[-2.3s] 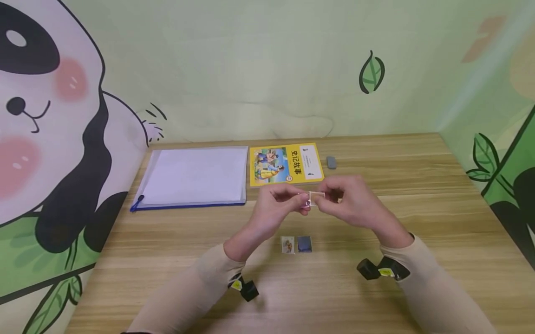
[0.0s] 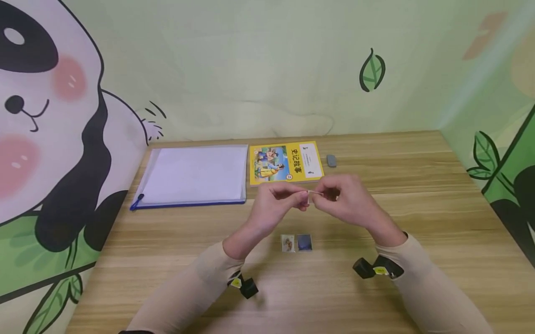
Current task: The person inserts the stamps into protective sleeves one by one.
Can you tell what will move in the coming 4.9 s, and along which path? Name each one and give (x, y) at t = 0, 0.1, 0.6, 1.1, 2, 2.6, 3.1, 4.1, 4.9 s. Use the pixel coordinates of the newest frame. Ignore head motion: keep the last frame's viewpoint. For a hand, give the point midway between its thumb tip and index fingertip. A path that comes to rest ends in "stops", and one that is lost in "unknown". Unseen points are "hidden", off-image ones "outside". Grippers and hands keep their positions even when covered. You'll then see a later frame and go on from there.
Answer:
white-bordered tan stamp: (315, 197) (315, 197) (315, 197) (312, 194) (313, 190) (314, 191) (315, 191) (316, 188) (321, 188)
right hand: (308, 198) (309, 198) (309, 198) (304, 195) (307, 187) (308, 189) (309, 189) (310, 185) (316, 185)

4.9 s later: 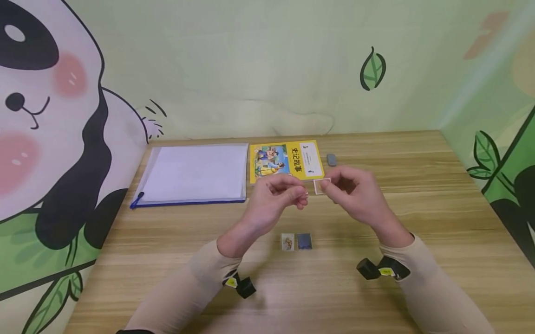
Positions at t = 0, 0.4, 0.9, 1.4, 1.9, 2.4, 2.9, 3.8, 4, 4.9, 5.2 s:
white-bordered tan stamp: (321, 186) (321, 187) (322, 187) (324, 187) (322, 192) (310, 196) stops
clear plastic stamp sleeve: (308, 188) (307, 188) (304, 191) (303, 193) (304, 197) stops
left hand: (300, 187) (298, 186) (292, 191) (291, 192) (292, 197) stops

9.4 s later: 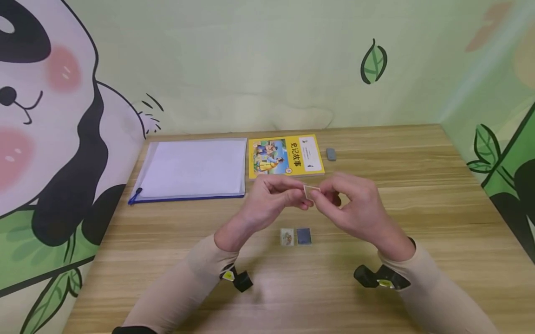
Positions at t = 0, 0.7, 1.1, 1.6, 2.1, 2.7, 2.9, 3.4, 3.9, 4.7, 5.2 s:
white-bordered tan stamp: (311, 193) (311, 194) (313, 195) (315, 194) (315, 191) (313, 191) (314, 188) (313, 191) (316, 181) (317, 181) (320, 179)
clear plastic stamp sleeve: (303, 194) (303, 194) (304, 194) (306, 193) (305, 191) (303, 191) (304, 190) (303, 190) (304, 184) stops
right hand: (308, 195) (308, 196) (310, 196) (311, 194) (308, 190) (306, 188) (307, 186) (306, 190) (309, 180) (314, 178) (315, 177)

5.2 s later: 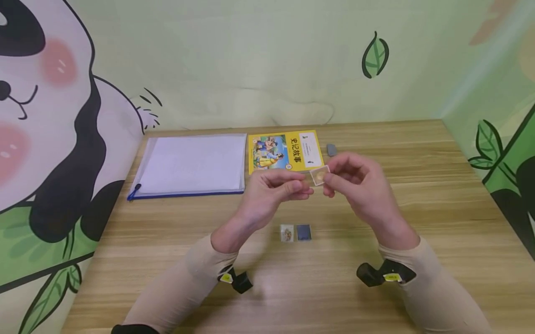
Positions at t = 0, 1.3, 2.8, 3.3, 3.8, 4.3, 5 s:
right hand: (315, 174) (309, 178) (315, 184) (318, 187) (317, 187) (313, 185) (312, 183)

